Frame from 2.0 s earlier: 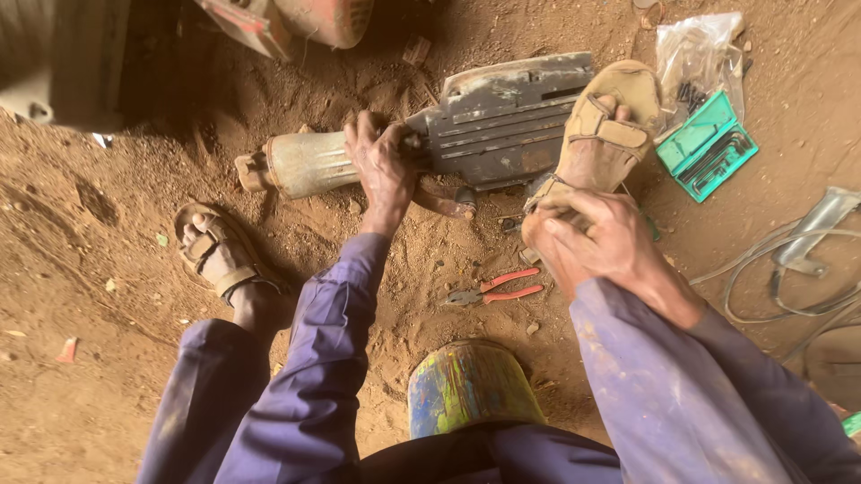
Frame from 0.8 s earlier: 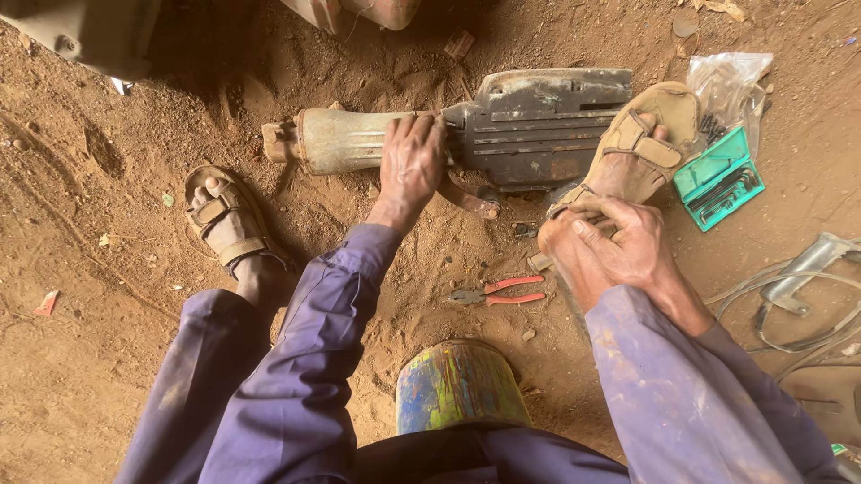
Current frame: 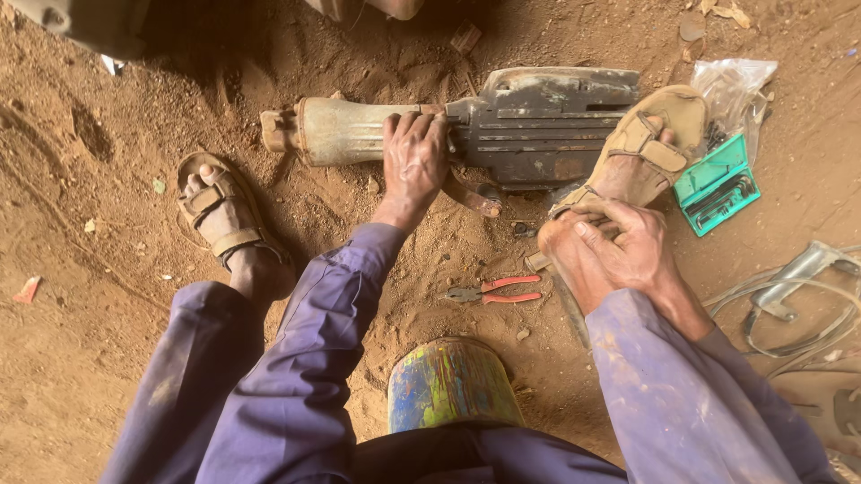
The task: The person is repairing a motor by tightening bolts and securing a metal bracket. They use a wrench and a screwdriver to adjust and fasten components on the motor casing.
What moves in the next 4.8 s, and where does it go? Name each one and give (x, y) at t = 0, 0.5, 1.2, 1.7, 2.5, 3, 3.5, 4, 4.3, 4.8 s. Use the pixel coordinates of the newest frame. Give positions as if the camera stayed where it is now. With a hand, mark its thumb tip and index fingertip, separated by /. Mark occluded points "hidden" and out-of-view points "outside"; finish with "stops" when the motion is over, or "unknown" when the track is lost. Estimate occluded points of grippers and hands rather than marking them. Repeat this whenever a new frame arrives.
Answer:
dark metal hex key wrench: hidden (446, 111) (447, 107) (443, 90) (437, 61) (444, 87) (438, 117) (449, 122) stops
left hand: (433, 128)/(437, 115) (440, 122)/(444, 108) (437, 122)/(446, 114) (440, 103)/(444, 115) (440, 67)/(431, 86) (442, 59)/(425, 73) (437, 110)/(421, 122) (435, 122)/(435, 125) (438, 133)/(436, 135) (445, 136)/(437, 139)

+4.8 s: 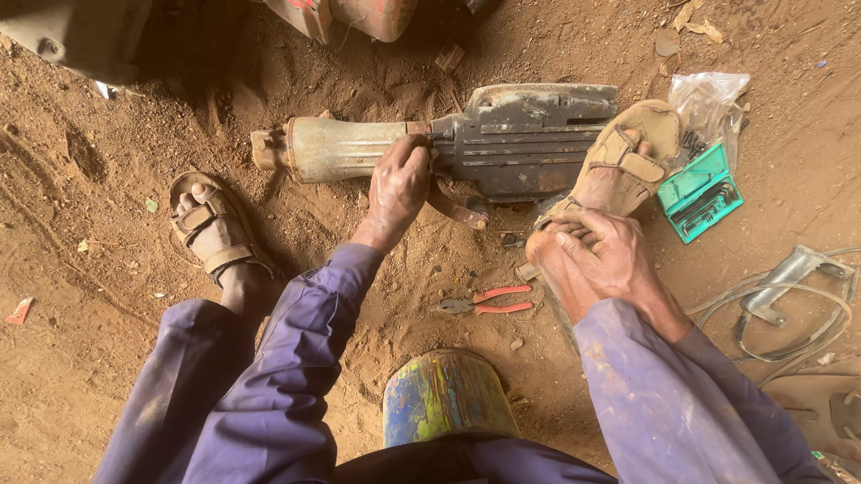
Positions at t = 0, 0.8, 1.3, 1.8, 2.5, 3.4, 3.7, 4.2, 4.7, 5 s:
dark metal hex key wrench: (435, 138) (434, 137) (430, 105) (438, 89) (450, 68) (439, 131) stops
left hand: (432, 151)/(424, 154) (425, 137)/(426, 144) (427, 101)/(418, 123) (413, 74)/(416, 98) (438, 74)/(437, 83) (431, 148)/(433, 143) (431, 151)/(435, 147) (441, 166)/(441, 160) (439, 172)/(441, 161) (440, 174)/(437, 166)

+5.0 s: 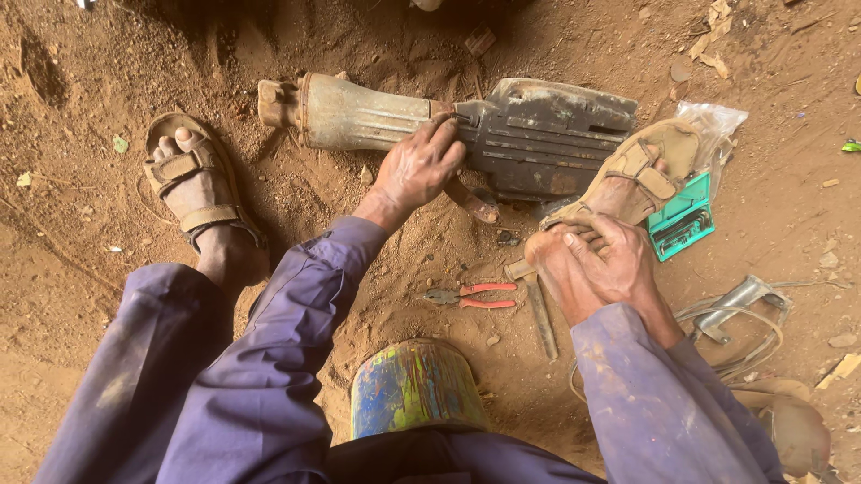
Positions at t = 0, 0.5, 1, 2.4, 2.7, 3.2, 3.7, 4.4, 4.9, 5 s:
dark metal hex key wrench: (460, 118) (457, 123) (459, 117) hidden (455, 55) (382, 101) (423, 145) (457, 181) (460, 166) (463, 166)
left hand: (451, 160)/(448, 151) (445, 154)/(445, 152) (446, 124)/(448, 126) (455, 68)/(453, 85) (446, 46)/(442, 65) (364, 107)/(366, 101) (172, 251)/(186, 226) (451, 166)/(462, 165) (451, 130)/(458, 130) (453, 128)/(460, 134)
right hand: (568, 236)/(568, 222) (567, 236)/(566, 218) (568, 236)/(565, 217) (566, 236)/(566, 219) (567, 237)/(564, 219) (654, 219)/(660, 178) (686, 346)/(690, 303) (457, 199)/(465, 179) (464, 182)/(462, 183) (464, 174)/(462, 175)

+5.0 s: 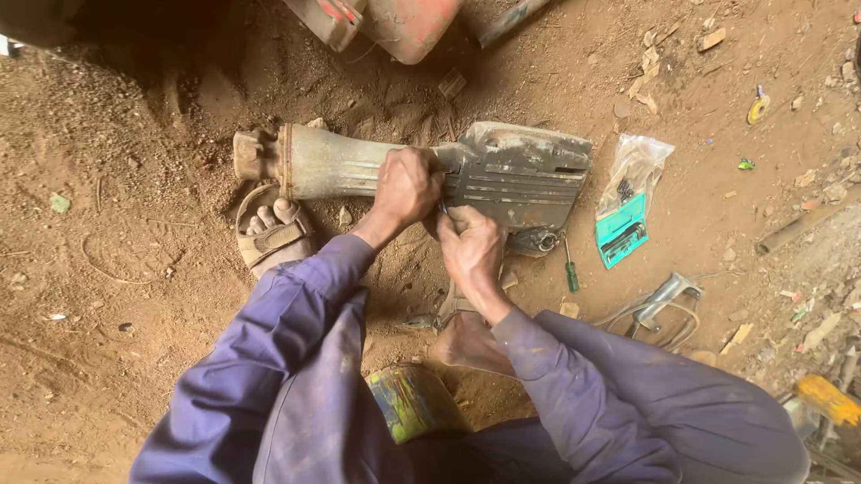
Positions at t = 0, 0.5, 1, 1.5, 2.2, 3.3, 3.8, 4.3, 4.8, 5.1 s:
dark metal hex key wrench: (443, 206) (441, 208) (437, 212) (450, 146) (425, 122) (515, 176) (658, 380) (654, 398) (646, 384) (641, 382)
left hand: (431, 169)/(437, 173) (430, 162)/(430, 173) (429, 164)/(428, 166) (444, 160)/(438, 155) (426, 143)/(426, 143) (450, 169)/(444, 171) (445, 163)/(449, 150) (442, 160)/(445, 154) (452, 170)/(448, 152) (444, 171)/(440, 166)
right hand: (445, 215)/(443, 214) (443, 216)/(441, 214) (431, 216)/(436, 212) (442, 211)/(447, 204) (415, 119)/(432, 137) (496, 125)/(494, 132) (649, 349)/(634, 340) (645, 376)/(637, 357) (638, 366)/(632, 346) (634, 363)/(625, 345)

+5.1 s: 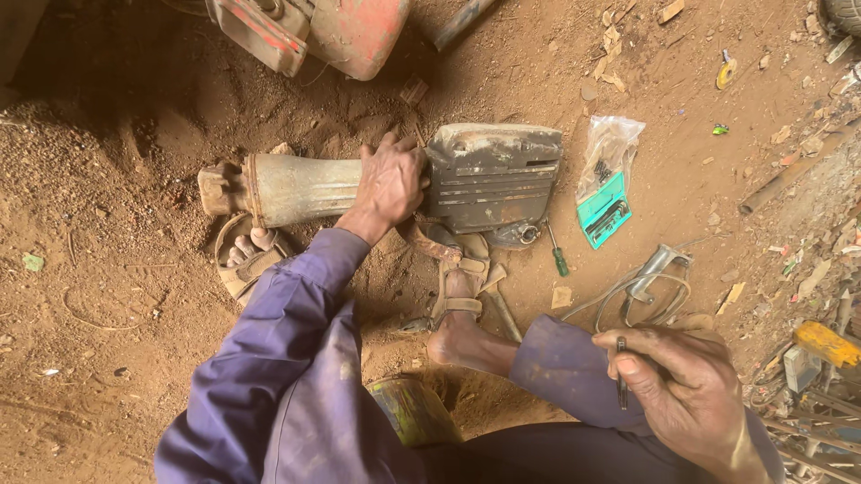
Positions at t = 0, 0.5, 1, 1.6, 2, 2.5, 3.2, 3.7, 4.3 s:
dark metal hex key wrench: (622, 374) (604, 364) (432, 217) (418, 223) (415, 224) (413, 224) (421, 203) hidden hidden
left hand: (417, 177)/(413, 173) (417, 167)/(413, 174) (396, 176)/(401, 190) (403, 170)/(405, 177) (409, 167)/(404, 170) (405, 164)/(402, 171) (412, 160)/(403, 161) (413, 155)/(405, 152) (401, 184)/(403, 179)
right hand: (613, 356)/(604, 338) (598, 347)/(590, 332) (440, 228)/(445, 221) (412, 229)/(421, 227) (410, 231)/(419, 228) (407, 230)/(416, 229) (421, 208)/(433, 210) (415, 207)/(423, 213) (415, 220)/(424, 226)

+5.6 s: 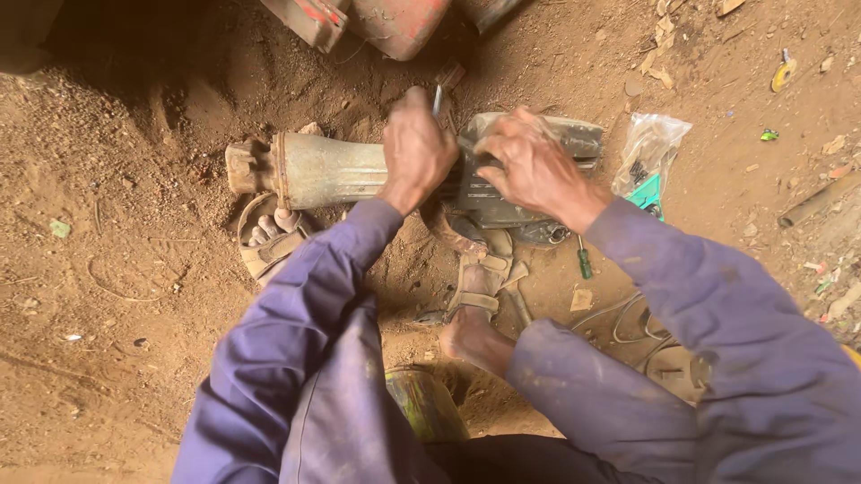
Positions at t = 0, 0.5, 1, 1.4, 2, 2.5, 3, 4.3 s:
grey demolition hammer motor with rusty bracket: (457, 171) (436, 173) (450, 159) stops
left hand: (437, 127)/(424, 107) (399, 135)/(374, 95) (388, 131)/(386, 108) stops
right hand: (478, 172)/(478, 150) (452, 170)/(457, 132) (454, 145)/(465, 131) (454, 142)/(452, 125) (453, 127)/(453, 123) (452, 137)/(455, 130) (456, 131)/(456, 125) (453, 163)/(464, 141)

